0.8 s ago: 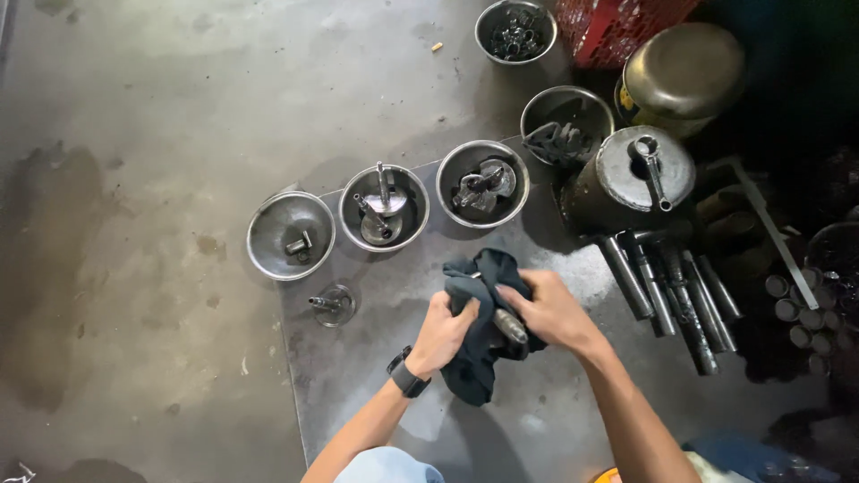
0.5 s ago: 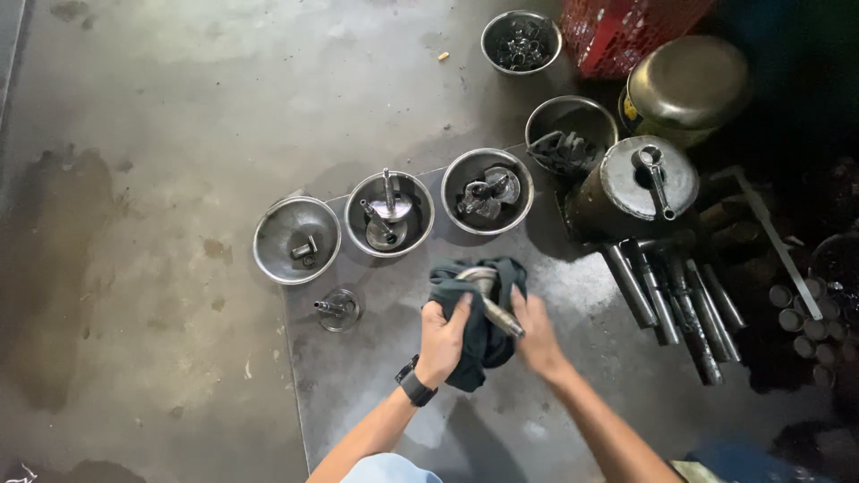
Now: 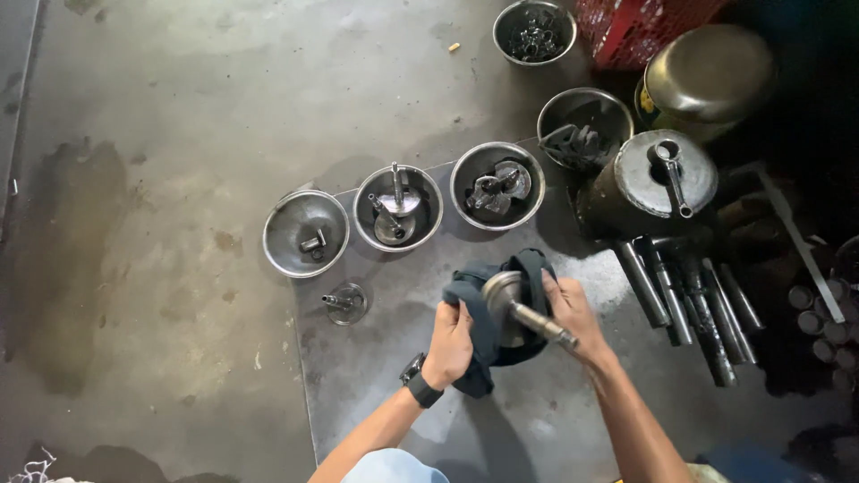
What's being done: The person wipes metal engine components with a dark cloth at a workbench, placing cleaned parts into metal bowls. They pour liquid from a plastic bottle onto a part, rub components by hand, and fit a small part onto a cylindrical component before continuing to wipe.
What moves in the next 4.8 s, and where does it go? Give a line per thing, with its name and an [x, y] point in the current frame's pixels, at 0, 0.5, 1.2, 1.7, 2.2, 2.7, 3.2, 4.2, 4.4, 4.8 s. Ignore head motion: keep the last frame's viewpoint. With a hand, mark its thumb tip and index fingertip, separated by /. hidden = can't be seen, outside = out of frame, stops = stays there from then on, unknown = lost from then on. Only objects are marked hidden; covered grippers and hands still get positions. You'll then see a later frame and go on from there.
dark cloth: [483, 329] [490, 327] [490, 326] [481, 327] [478, 333] [526, 311] [499, 291] [500, 294] [504, 300] [521, 298]
metal crankshaft half with disc and shaft: [515, 307] [514, 325] [497, 303] [489, 292] [478, 295] [427, 271] [504, 306] [535, 282] [538, 318] [539, 319]
left hand: [472, 301]/[478, 317] [493, 308]/[499, 314] [483, 299]/[490, 300] [462, 297]/[472, 312] [455, 291]/[468, 297] [398, 281]/[420, 267] [489, 312]/[481, 300] [527, 309]/[522, 263] [515, 337]/[521, 284] [545, 344]/[556, 294]
right hand: [541, 275]/[534, 303] [506, 280]/[503, 284] [508, 292]/[507, 274] [516, 288]/[516, 289] [499, 313]/[509, 277] [650, 297]/[635, 289] [586, 295]/[562, 285] [544, 303]/[548, 289] [545, 337]/[539, 324] [544, 333]/[534, 313]

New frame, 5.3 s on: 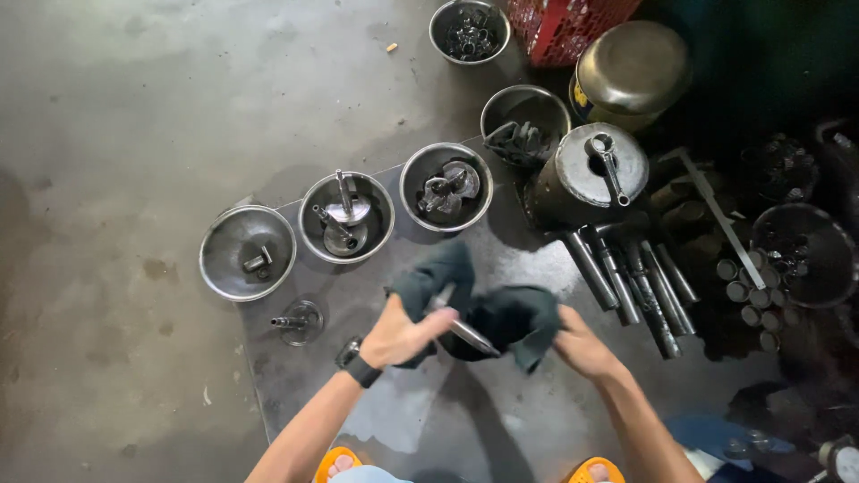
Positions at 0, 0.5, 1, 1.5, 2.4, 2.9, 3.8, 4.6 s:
dark cloth: [483, 306] [466, 316] [449, 327] [451, 340] [475, 319] [433, 299] [451, 336] [456, 321]
metal crankshaft half with disc and shaft: [454, 319] [455, 287] [452, 317] [439, 305] [423, 292] [433, 305] [425, 316] [473, 323]
left hand: [452, 312]/[453, 273] [425, 282]/[449, 276] [457, 323]/[460, 299] [429, 289]/[443, 288] [396, 284]/[409, 272] [414, 284]/[428, 286] [424, 287]/[426, 301] [483, 331]/[473, 327]
right hand: [535, 341]/[520, 328] [486, 307]/[482, 292] [462, 282]/[461, 281] [457, 292]/[438, 295] [511, 293]/[519, 319] [455, 346]/[446, 302] [498, 372]/[478, 307] [505, 362]/[500, 316]

